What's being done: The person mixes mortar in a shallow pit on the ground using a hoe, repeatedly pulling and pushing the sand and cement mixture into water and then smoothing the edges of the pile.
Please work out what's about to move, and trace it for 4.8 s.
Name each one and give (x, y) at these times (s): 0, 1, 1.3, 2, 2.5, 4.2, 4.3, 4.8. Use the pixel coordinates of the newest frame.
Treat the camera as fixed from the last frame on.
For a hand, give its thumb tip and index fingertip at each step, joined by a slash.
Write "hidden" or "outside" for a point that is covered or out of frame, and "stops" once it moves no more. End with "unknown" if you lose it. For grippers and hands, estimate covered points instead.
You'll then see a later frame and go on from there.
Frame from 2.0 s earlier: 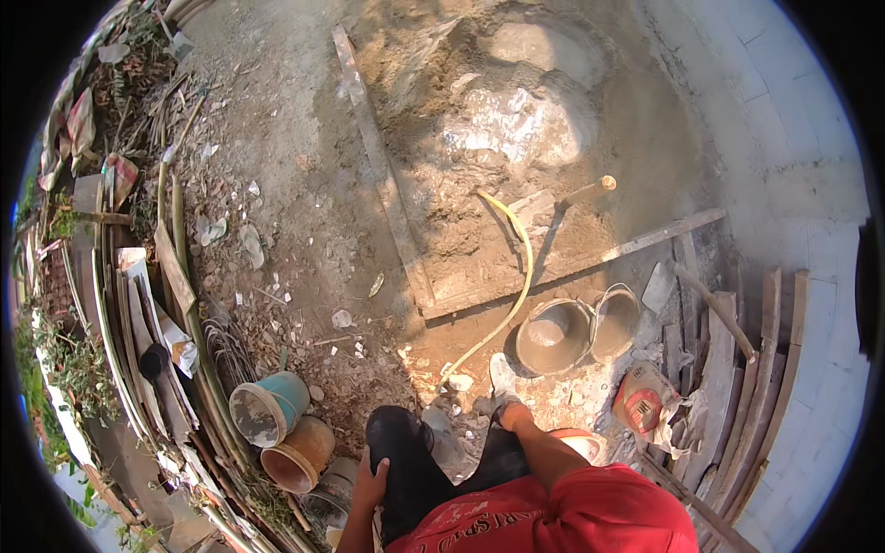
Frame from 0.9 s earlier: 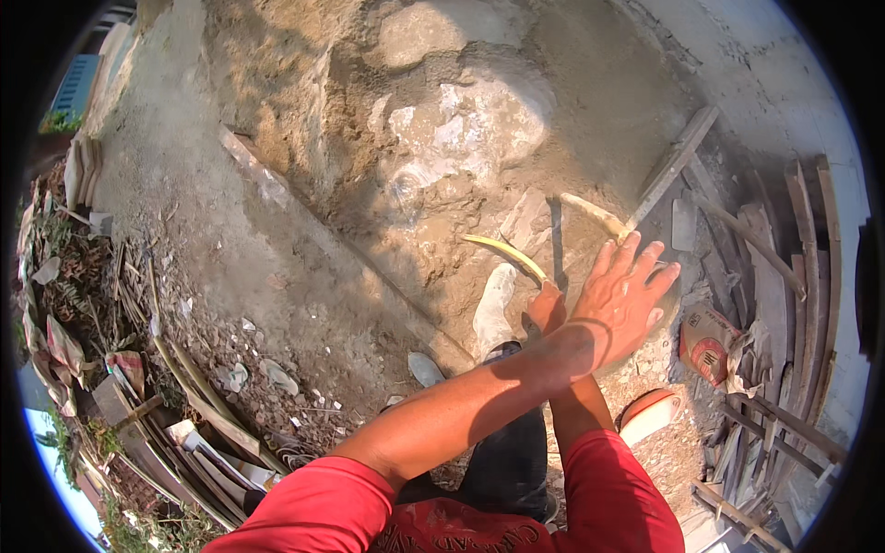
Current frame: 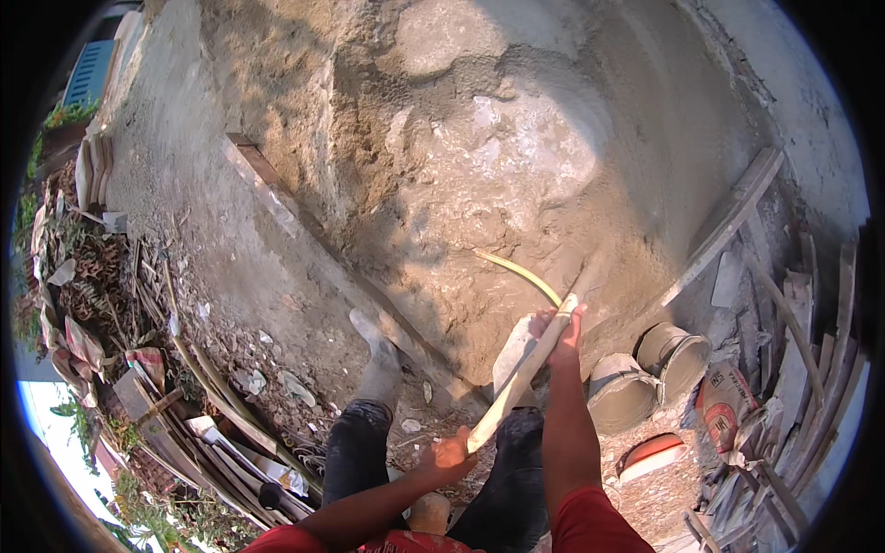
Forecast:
hoe with a wooden handle: (542, 351) (456, 84) (452, 65) (412, 185) (417, 266) (618, 212) (663, 150) (629, 192)
left hand: (473, 459)/(466, 426) (478, 238)/(471, 241) (483, 283)/(473, 277) (471, 385)/(466, 376) (486, 435)/(476, 439) (551, 410)/(541, 396) (585, 341)/(578, 324) (620, 372)/(603, 373)
right hand: (570, 308)/(553, 315) (437, 97)/(445, 97) (406, 108)/(420, 102) (378, 245)/(391, 235) (408, 291)/(422, 289) (587, 237)/(594, 235) (633, 153)/(642, 155) (618, 198)/(623, 206)

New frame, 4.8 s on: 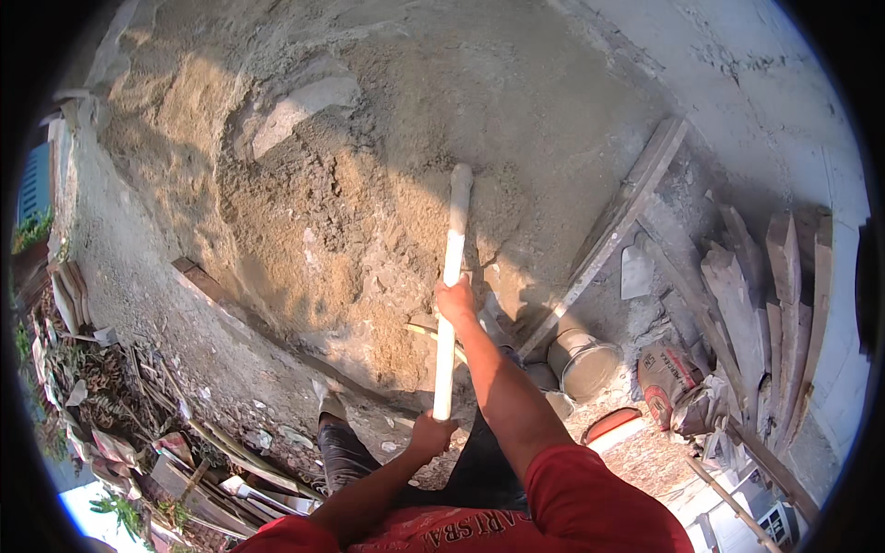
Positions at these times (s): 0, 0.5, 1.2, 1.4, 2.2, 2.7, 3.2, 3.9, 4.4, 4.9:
hoe with a wooden handle: (452, 270) (574, 131) outside outside outside outside (483, 24) outside (553, 183) (546, 57)
left hand: (459, 422)/(449, 422) (503, 387)/(488, 368) outside/(411, 15) outside (439, 19)/(442, 26) (615, 100)/(596, 103) (544, 89)/(540, 92) (612, 16)/(612, 25) (654, 272)/(644, 270) (659, 120)/(656, 124)
right hand: (442, 279)/(457, 276) (538, 145)/(545, 148) outside outside (393, 4)/(396, 2) (454, 13)/(461, 12) (475, 32)/(479, 31) outside (536, 182)/(540, 181) (543, 69)/(548, 69)

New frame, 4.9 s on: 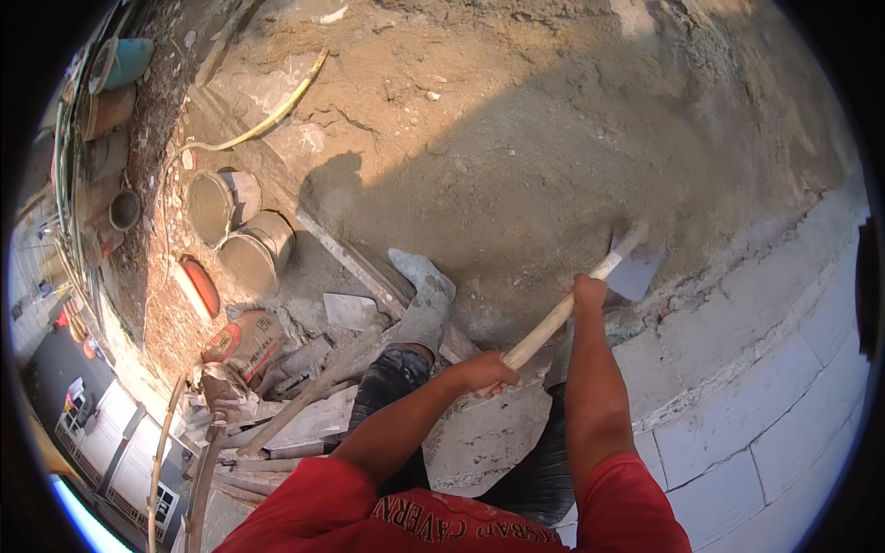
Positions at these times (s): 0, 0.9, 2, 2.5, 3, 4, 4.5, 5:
hoe with a wooden handle: (584, 290) (751, 217) (743, 19) (780, 82) outside outside hidden hidden
left hand: (502, 387)/(497, 380) (687, 336)/(670, 318) (728, 17)/(703, 7) (773, 73)/(768, 77) outside outside outside outside
right hand: (569, 277)/(567, 281) (735, 209)/(733, 213) (727, 8)/(725, 13) (777, 82)/(778, 86) outside outside unknown

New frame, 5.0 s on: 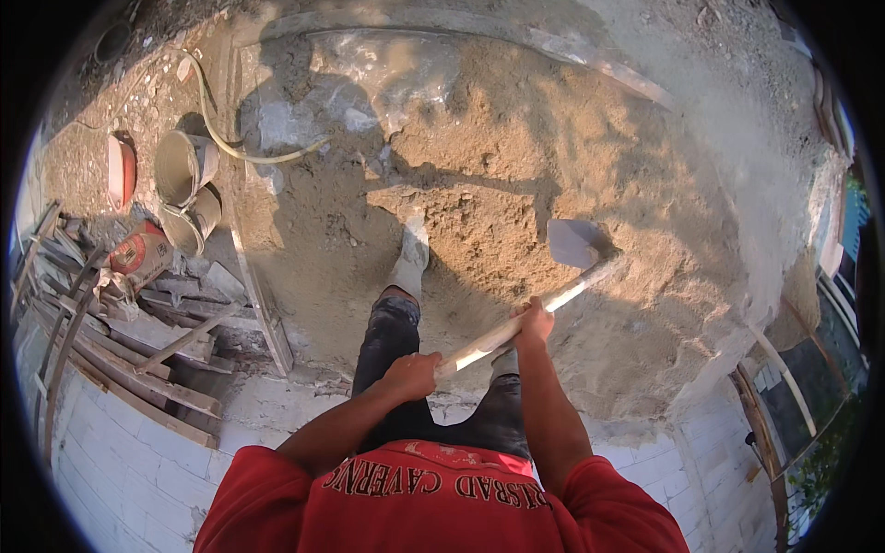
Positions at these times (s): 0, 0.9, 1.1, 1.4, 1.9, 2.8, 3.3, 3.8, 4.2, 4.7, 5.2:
hoe with a wooden handle: (536, 312) (589, 280) (549, 270) (539, 281) (598, 325) (557, 341) (533, 323) (484, 312) (544, 367) (531, 368) (452, 368)
left hand: (430, 375)/(436, 364) (535, 299)/(531, 290) (471, 300)/(468, 284) (425, 348)/(426, 328) (546, 334)/(546, 320) (485, 397)/(481, 387) (486, 369)/(479, 363) (370, 398)/(364, 370) (487, 408)/(482, 398) (496, 408)/(491, 405) (404, 405)/(400, 398)
right hand: (534, 296)/(536, 300) (587, 265)/(581, 267) (544, 250)/(539, 252) (524, 273)/(523, 276) (597, 307)/(593, 311) (546, 341)/(545, 343) (521, 313)/(521, 316) (464, 309)/(459, 308) (538, 358)/(534, 360) (527, 352)/(524, 353) (456, 343)/(454, 347)

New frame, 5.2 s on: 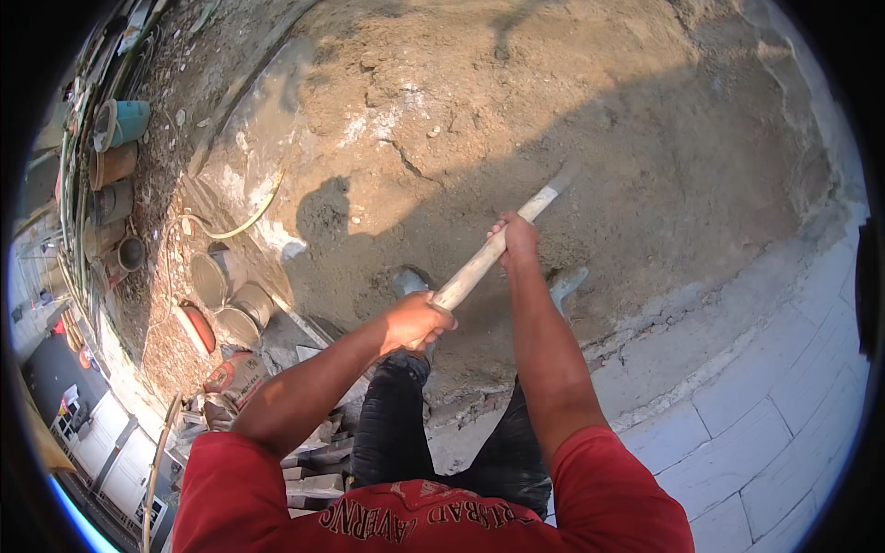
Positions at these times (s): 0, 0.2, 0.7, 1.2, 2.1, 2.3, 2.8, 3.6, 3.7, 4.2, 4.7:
hoe with a wooden handle: (503, 236) (446, 251) (653, 267) (483, 257) (609, 320) (536, 312) (334, 320) (426, 330) (392, 328) (422, 313) (663, 147)
left hand: (448, 323)/(445, 320) (342, 395)/(341, 367) (616, 346)/(610, 338) (426, 332)/(423, 327) (562, 387)/(557, 380) (490, 375)/(486, 370) (270, 411)/(276, 392) (363, 396)/(365, 386) (322, 411)/(326, 399) (332, 434)/(324, 426) (647, 252)/(639, 252)
right hand: (500, 213)/(502, 219) (427, 243)/(430, 249) (640, 252)/(640, 257) (482, 238)/(483, 242) (600, 298)/(599, 304) (536, 291)/(535, 294) (335, 300)/(337, 305) (421, 317)/(420, 320) (376, 321)/(377, 327) (384, 317)/(389, 327) (649, 142)/(652, 151)

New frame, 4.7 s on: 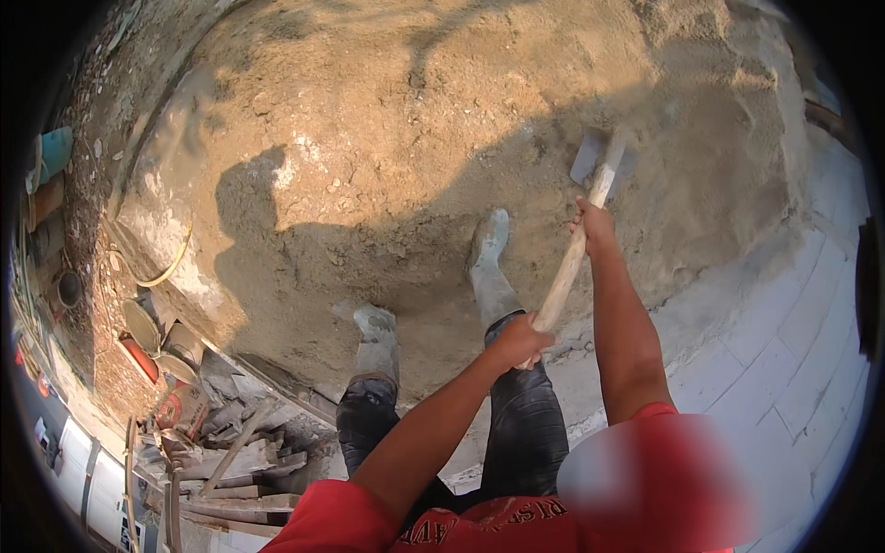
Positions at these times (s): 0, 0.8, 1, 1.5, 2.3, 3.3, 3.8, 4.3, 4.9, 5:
hoe with a wooden handle: (589, 214) (338, 309) (384, 326) (499, 276) (398, 247) (298, 42) outside outside outside outside
left hand: (551, 339)/(544, 332) (281, 521)/(270, 497) (321, 524)/(308, 499) (458, 367)/(452, 362) (317, 471)/(309, 447) (138, 270)/(142, 247) outside/(570, 2) (340, 40)/(345, 57) outside outside
right hand: (576, 199)/(577, 209) (301, 339)/(315, 335) (345, 355)/(355, 350) (495, 252)/(494, 260) (363, 252)/(379, 255) (268, 72)/(273, 83) outside (353, 14)/(359, 19) outside outside

